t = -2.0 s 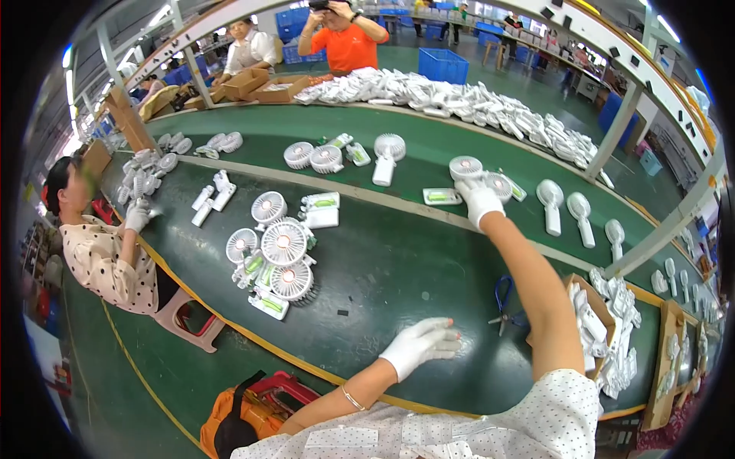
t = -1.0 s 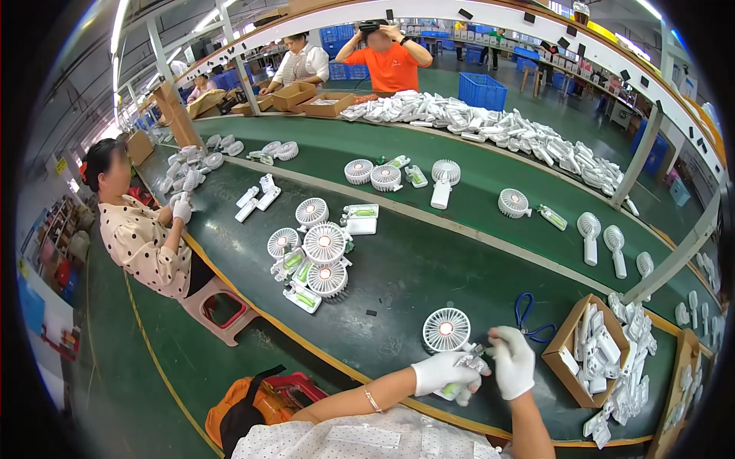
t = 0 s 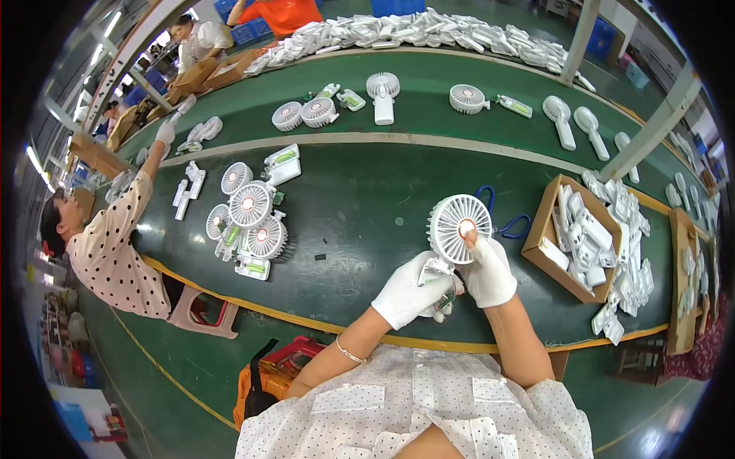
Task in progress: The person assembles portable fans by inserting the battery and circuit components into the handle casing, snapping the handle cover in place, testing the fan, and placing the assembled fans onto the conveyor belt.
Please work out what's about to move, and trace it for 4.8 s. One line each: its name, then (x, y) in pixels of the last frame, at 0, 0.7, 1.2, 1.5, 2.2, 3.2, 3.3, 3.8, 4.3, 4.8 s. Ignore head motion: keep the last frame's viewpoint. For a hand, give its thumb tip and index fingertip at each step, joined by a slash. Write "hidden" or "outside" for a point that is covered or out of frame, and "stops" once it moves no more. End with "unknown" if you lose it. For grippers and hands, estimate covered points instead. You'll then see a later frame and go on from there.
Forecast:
white portable fan: (455, 241) (430, 246) (439, 248) (447, 253) (439, 252) (430, 247) (415, 238) (412, 231) (428, 246) (405, 239)
left hand: (449, 281)/(452, 269) (423, 257)/(424, 262) (431, 264)/(439, 272) (436, 275)/(448, 274) (434, 267)/(445, 273) (433, 262)/(441, 265) (423, 251)/(433, 251) (426, 246)/(437, 240) (448, 276)/(452, 259) (425, 273)/(423, 249)
right hand: (469, 234)/(455, 226) (446, 302)/(434, 295) (454, 286)/(447, 278) (451, 283)/(449, 277) (450, 278)/(440, 267) (451, 288)/(447, 268) (449, 296)/(440, 266) (443, 278)/(441, 259) (456, 273)/(463, 266) (600, 243)/(600, 224)

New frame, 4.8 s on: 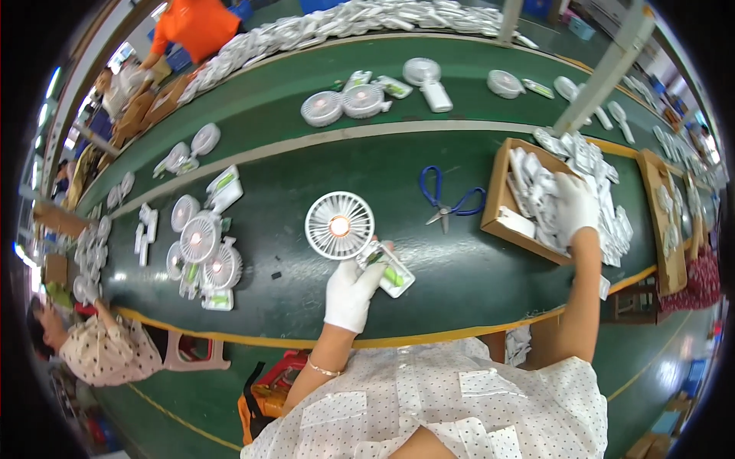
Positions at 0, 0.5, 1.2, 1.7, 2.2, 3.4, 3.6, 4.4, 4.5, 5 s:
white portable fan: (350, 236) (347, 234) (310, 236) (343, 233) (341, 238) (372, 230) (374, 231) (386, 245) (384, 239) (390, 169)
white handle cover: hidden (530, 191) (434, 233) (404, 255) (380, 265) (399, 260) (400, 262) (406, 281) (407, 275) (427, 189)
white handle cover: hidden (537, 203) (477, 246) (482, 260) stops
left hand: (378, 267)/(372, 242) (369, 263)/(364, 239) (336, 254)/(326, 237) (359, 263)/(352, 241) (360, 265)/(356, 235) (382, 259)/(379, 237) (388, 269)/(381, 241) (389, 279)/(393, 253) (386, 278)/(393, 251) (363, 254)/(375, 238)
right hand: (563, 196)/(559, 177) (546, 192)/(543, 182) (426, 270)/(422, 237) (401, 279)/(396, 244) (374, 294)/(367, 262) (389, 284)/(388, 250) (393, 283)/(388, 249) (388, 303)/(387, 301) (388, 298)/(386, 301) (410, 205)/(409, 190)

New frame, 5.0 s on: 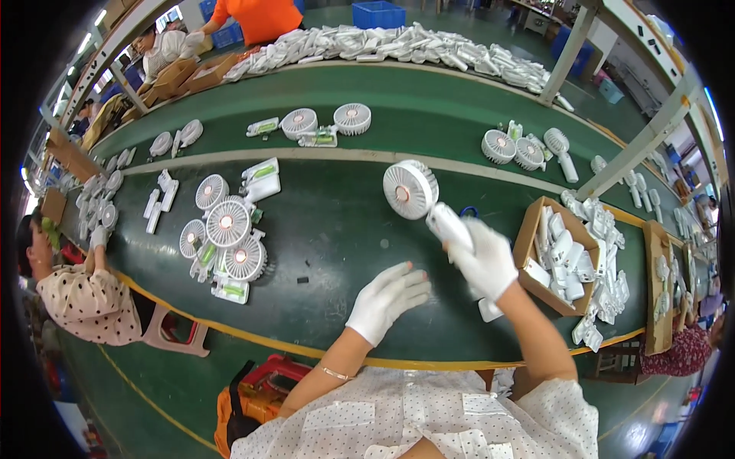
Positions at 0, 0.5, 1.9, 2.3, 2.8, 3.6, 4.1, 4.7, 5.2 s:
white portable fan: (423, 202) (589, 159) stops
white portable fan: (348, 122) (369, 126) (447, 255) (456, 270) (442, 280) (428, 276) (385, 251) (177, 43) (264, 121)
white handle cover: (451, 228) (592, 178) stops
left hand: (402, 280)/(412, 266) (411, 283)/(422, 271) (430, 315)/(441, 281) (438, 303)/(440, 272) (432, 294)/(430, 275) (422, 287)/(421, 287) (386, 260)/(392, 263) (164, 38)/(173, 44) (257, 139)/(269, 141)
right hand: (456, 243)/(457, 229) (383, 121)/(398, 107) (481, 221)/(448, 206) (493, 230)/(457, 220) (452, 255)/(445, 237) (449, 249)/(446, 226) (404, 283)/(393, 265) (422, 270)/(413, 253) (422, 280)/(418, 258)

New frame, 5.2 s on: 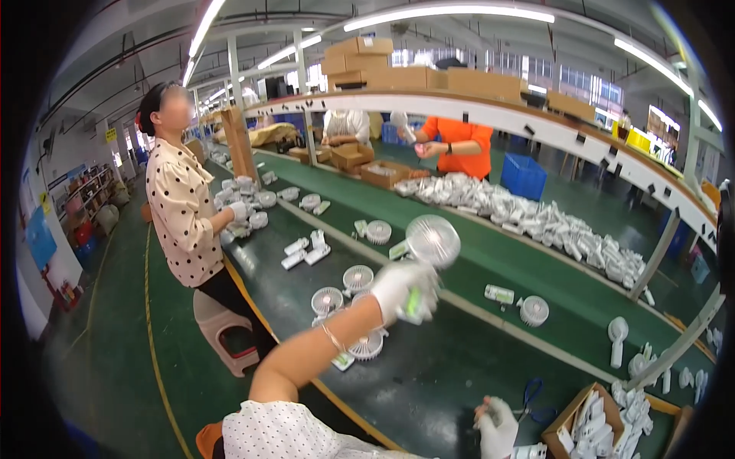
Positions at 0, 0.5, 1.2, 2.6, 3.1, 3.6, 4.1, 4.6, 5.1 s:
white portable fan: (428, 255) (472, 397) (483, 403) (479, 400) (477, 402) (477, 403) (477, 405) (471, 377) (471, 386)
left hand: (425, 269)/(430, 273) (465, 405)/(470, 410) (473, 414)/(475, 420) (475, 410)/(476, 418) (472, 405)/(476, 417) (467, 416)/(469, 415) (468, 400)/(475, 416) (480, 391)/(487, 392) (479, 404)/(486, 399)
right hand: (480, 412)/(485, 397) (471, 423)/(471, 410) (478, 425)/(478, 413) (481, 427)/(481, 416) (483, 421)/(483, 412) (473, 424)/(471, 415) (471, 429)/(472, 415) (471, 419)/(489, 405) (483, 419)/(492, 414)

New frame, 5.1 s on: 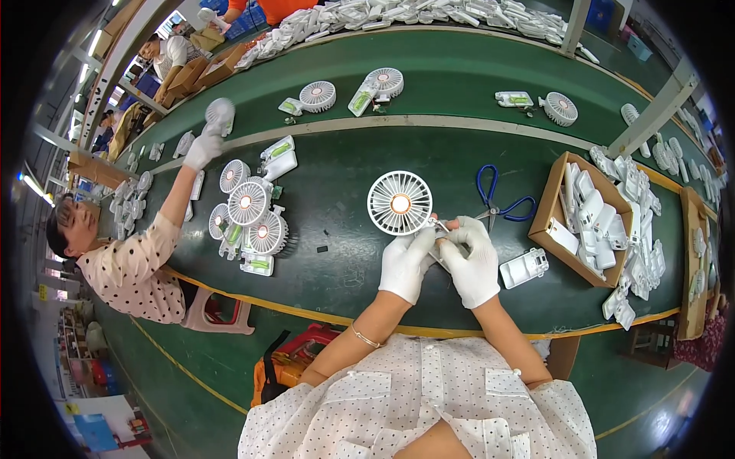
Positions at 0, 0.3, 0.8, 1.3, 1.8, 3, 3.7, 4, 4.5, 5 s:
white portable fan: (405, 212) (415, 215) (383, 219) (362, 223) (388, 219) (434, 204) (534, 68) (559, 81) stops
white portable fan: (379, 88) (379, 88) (379, 88) (379, 88) (379, 88) (379, 88) (379, 88) (509, 74) (483, 208) (441, 245)
white handle cover: (524, 267) (524, 267) (520, 254) (478, 257) (432, 254) (442, 248) (531, 85) (560, 97) stops
left hand: (427, 230)/(435, 219) (434, 251)/(434, 227) (415, 247)/(415, 225) (401, 245)/(400, 226) (416, 251)/(414, 230) (440, 244)/(444, 220) (509, 102)/(496, 91) (483, 101)/(457, 78) (475, 263)/(479, 250) (415, 232)/(425, 226)
right hand: (445, 245)/(452, 235) (445, 251)/(452, 237) (500, 280)/(500, 265) (502, 262)/(504, 238) (446, 275)/(450, 239) (442, 268)/(432, 281) (455, 267)/(437, 264) (448, 268)/(432, 264) (506, 233)/(462, 225) (443, 280)/(466, 217)

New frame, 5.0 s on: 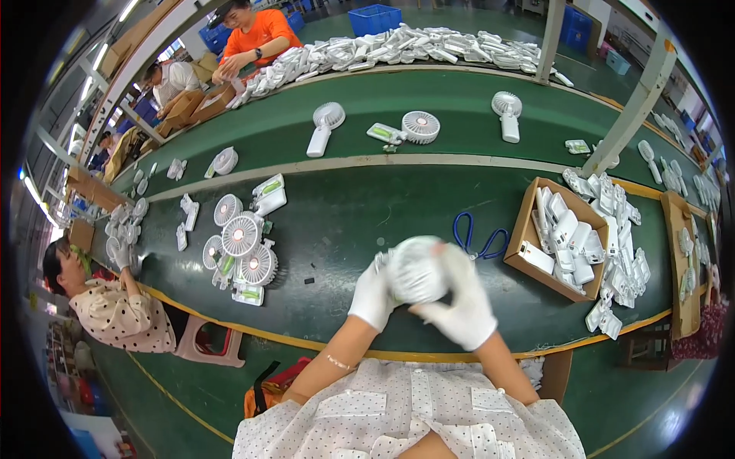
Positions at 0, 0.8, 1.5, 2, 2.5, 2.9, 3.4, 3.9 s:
white portable fan: (416, 272) (430, 266) (407, 258) (412, 267) (406, 262) (400, 262) (401, 264) (391, 262)
left hand: (396, 264)/(405, 258) (432, 295)/(433, 286) (413, 279)/(416, 275) (417, 289)/(428, 287) (420, 282)/(426, 288) (411, 276)/(421, 282) (415, 286)/(425, 283) (406, 273)/(422, 279)
right hand: (421, 305)/(440, 247) (451, 255)/(441, 243) (425, 302)/(417, 283) (425, 294)/(418, 284) (430, 288)/(416, 275) (426, 298)/(416, 279) (422, 287)/(418, 276) (433, 286)/(428, 269)

